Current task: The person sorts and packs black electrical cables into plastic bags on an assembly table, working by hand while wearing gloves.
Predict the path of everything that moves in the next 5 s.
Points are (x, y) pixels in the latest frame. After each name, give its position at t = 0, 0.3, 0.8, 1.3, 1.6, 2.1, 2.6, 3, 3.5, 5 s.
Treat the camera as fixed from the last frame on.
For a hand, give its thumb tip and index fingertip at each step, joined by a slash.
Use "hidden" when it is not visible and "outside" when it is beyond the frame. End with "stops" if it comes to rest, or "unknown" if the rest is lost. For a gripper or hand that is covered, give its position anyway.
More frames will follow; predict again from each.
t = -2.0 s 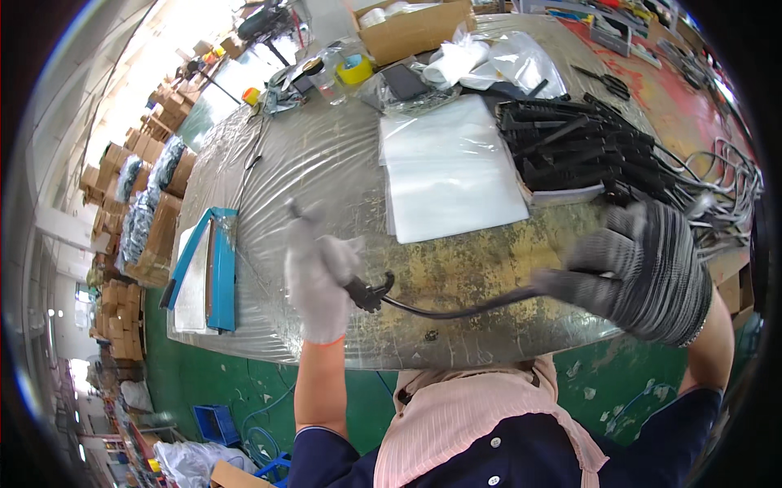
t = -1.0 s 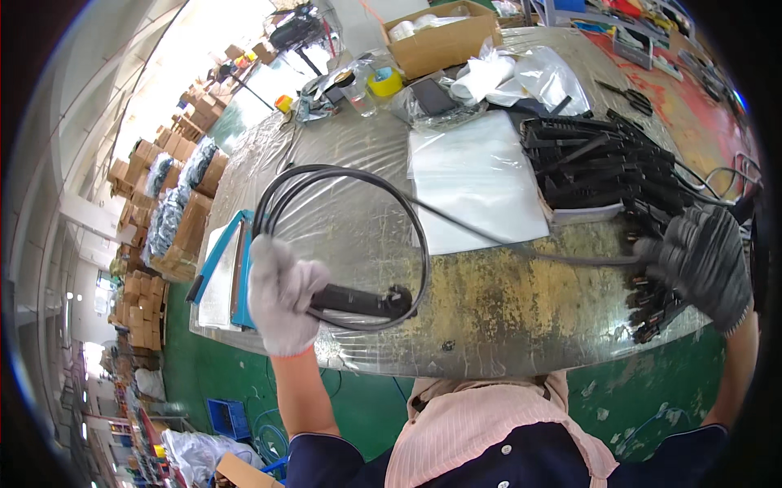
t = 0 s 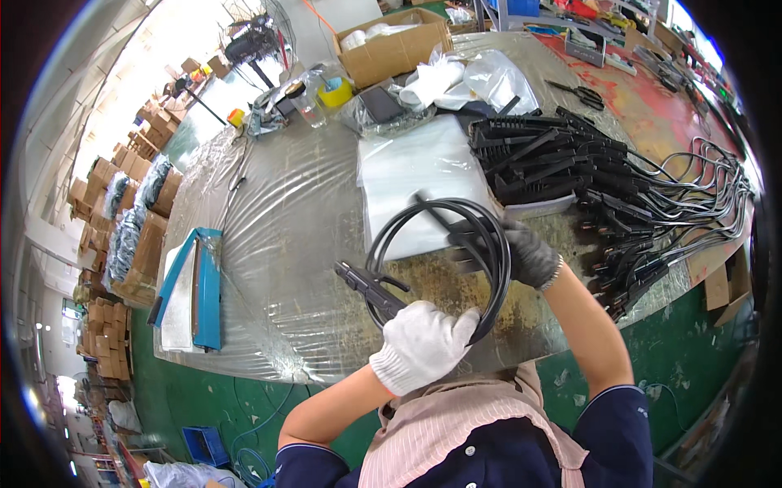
black cable with electrode holder: (434, 268) (441, 314) (457, 318) stops
clear plastic bag: (422, 183) (422, 183) (422, 183) (422, 183) (422, 183) (422, 183) (418, 188) (415, 188) (413, 186) (427, 216)
left hand: (467, 331)/(462, 322) (470, 368)/(474, 359) (441, 316)/(410, 280) (446, 324)/(426, 284) (450, 323)/(430, 286) (449, 323)/(431, 287) (412, 262)/(408, 242) (406, 252)/(402, 245) (417, 246)/(409, 233) (393, 312)/(402, 290)
right hand: (470, 257)/(451, 240) (484, 306)/(486, 270) (479, 303)/(478, 275) (481, 302)/(476, 276) (479, 305)/(474, 276) (480, 304)/(478, 280) (467, 245)/(463, 237) (471, 247)/(469, 238) (476, 218)/(470, 211) (518, 284)/(491, 263)

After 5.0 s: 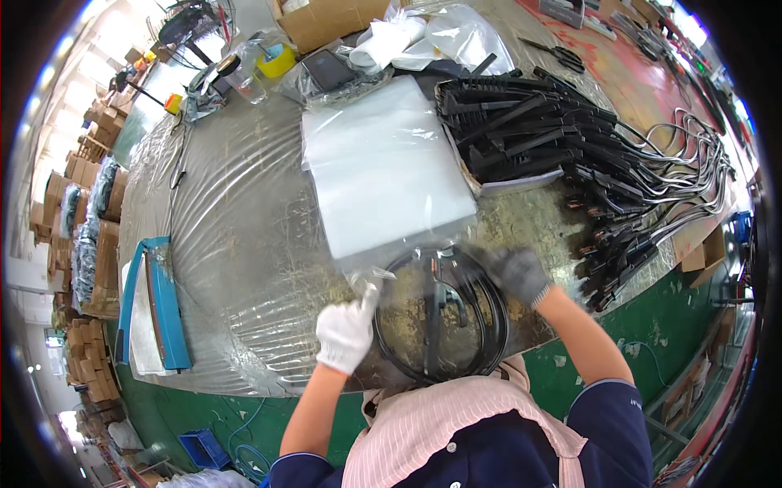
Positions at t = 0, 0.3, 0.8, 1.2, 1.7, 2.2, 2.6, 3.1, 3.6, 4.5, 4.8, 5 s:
black cable with electrode holder: (440, 314) (439, 294) (431, 285) (433, 288) (430, 285) (445, 308) (327, 378) (173, 259) (192, 227) stops
clear plastic bag: (393, 201) (408, 229) (400, 225) (394, 229) (398, 243) (440, 291) (338, 347) (183, 225) (204, 218) stops
black cable with electrode holder: hidden hidden hidden hidden hidden hidden hidden hidden hidden (620, 256) (539, 308) (512, 338)
black wire brush hammer: hidden hidden (525, 119) (485, 320) (443, 283) (429, 306) hidden hidden hidden hidden hidden hidden
left hand: (363, 311)/(370, 285) (387, 349)/(390, 318) (383, 329)/(397, 310) (412, 290)/(424, 268) (390, 332)/(402, 311) (391, 404)/(387, 370) (238, 404)/(187, 340) (193, 254)/(164, 240) (305, 331)/(285, 312) (390, 340)/(368, 315) (424, 340)/(404, 321) (340, 353)/(323, 342)
right hand: (500, 268)/(470, 247) (505, 294)/(496, 269) (544, 136)/(540, 127) (516, 353)/(505, 335) (468, 310)/(483, 286) (511, 360)/(507, 331) (345, 155)/(309, 153) (204, 114)/(184, 102) (661, 257)/(679, 244) (633, 262)/(643, 256) (432, 312)/(418, 301) (396, 377)/(387, 359)

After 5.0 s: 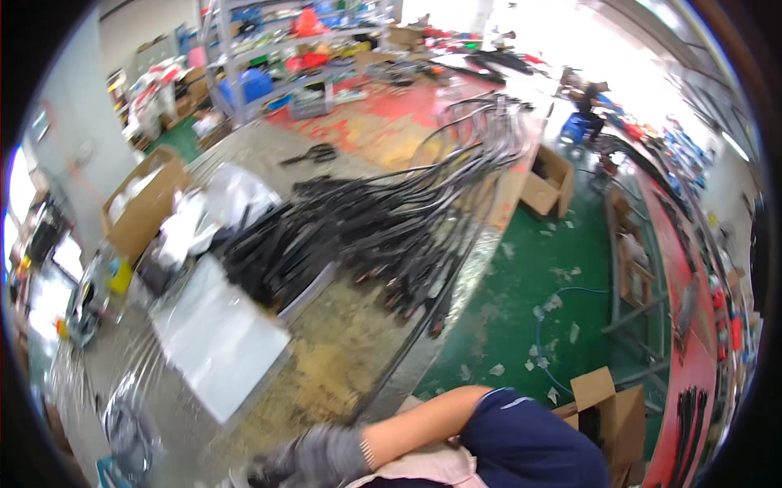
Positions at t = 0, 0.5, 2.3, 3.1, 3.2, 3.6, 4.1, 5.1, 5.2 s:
black cable with electrode holder: (367, 403) (221, 409) (151, 421) (279, 428) (287, 432) (299, 430) (304, 431) stops
left hand: (250, 476)/(234, 473) (230, 415)/(240, 413) (140, 422)/(170, 421) (346, 454)/(340, 453) (348, 456)/(332, 447) (299, 440)/(257, 432) (315, 433)/(274, 411) (247, 410)/(237, 397) (247, 407)/(237, 393)
right hand: (302, 475)/(291, 467) (224, 383)/(206, 374) (248, 398)/(225, 395) (297, 402)/(281, 372) (315, 403)/(293, 377) (319, 409)/(294, 397) (321, 403)/(299, 388) (289, 362)/(280, 359) (284, 353)/(283, 351)

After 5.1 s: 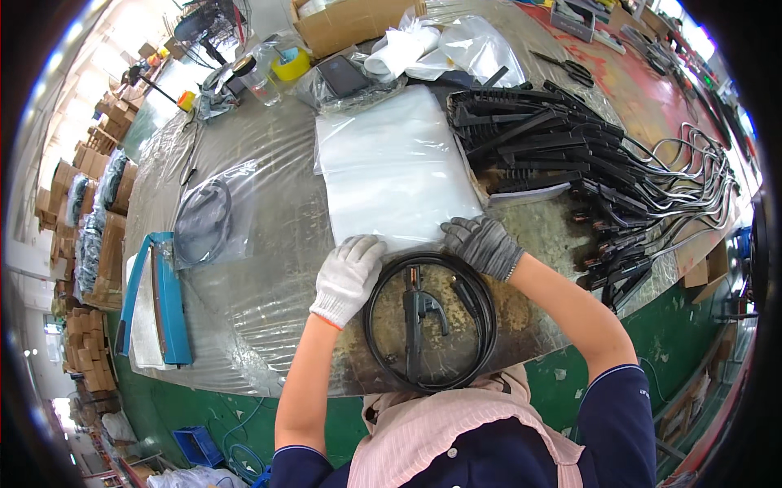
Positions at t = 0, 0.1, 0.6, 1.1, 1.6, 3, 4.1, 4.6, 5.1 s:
black cable with electrode holder: (429, 322) (429, 322) (429, 322) (429, 322) (429, 322) (434, 297) (434, 290) (434, 291) (439, 333)
clear plastic bag: (395, 171) (397, 169) (391, 171) (395, 174) (394, 182) (410, 239) (412, 229) (412, 253) (427, 326)
black wire brush hammer: hidden hidden hidden hidden hidden hidden (449, 316) (433, 283) (427, 330)
left hand: (378, 264)/(380, 246) (381, 262)/(382, 242) (376, 256)/(375, 244) (338, 255)/(342, 235) (375, 277)/(368, 261) (377, 346)/(390, 321) (418, 305)/(427, 291) (378, 339)/(374, 313) (390, 406)/(379, 369)
right hand: (454, 243)/(447, 234) (456, 231)/(456, 228) (440, 239)/(444, 215) (480, 226)/(465, 207) (480, 230)/(465, 206) (501, 292)/(502, 274) (501, 380)/(492, 359) (492, 290)/(507, 257) (567, 342)/(566, 332)

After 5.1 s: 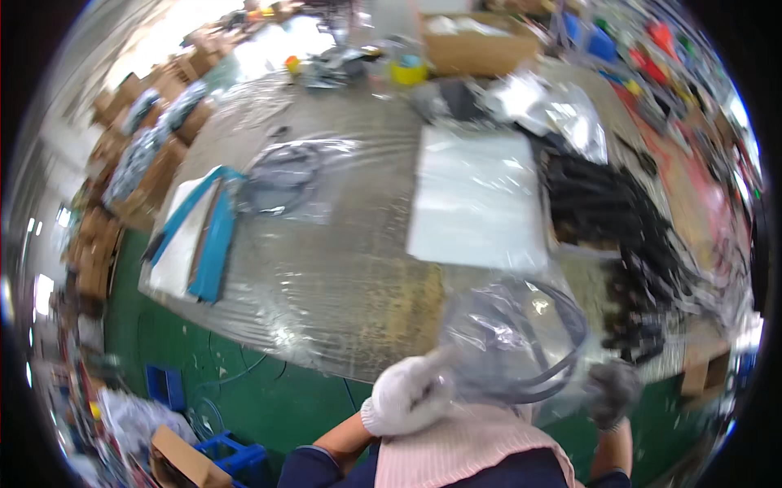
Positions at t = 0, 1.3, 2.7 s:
black cable with electrode holder: (513, 339) (269, 224) (269, 224)
clear plastic bag: (507, 329) (287, 219) (287, 219)
black cable with electrode holder: hidden (624, 367) (508, 298)
left hand: (439, 398)/(450, 358) (392, 293)/(381, 261) (475, 312)/(478, 292)
right hand: (586, 390)/(588, 381) (616, 385)/(640, 373) (537, 307)/(534, 287)

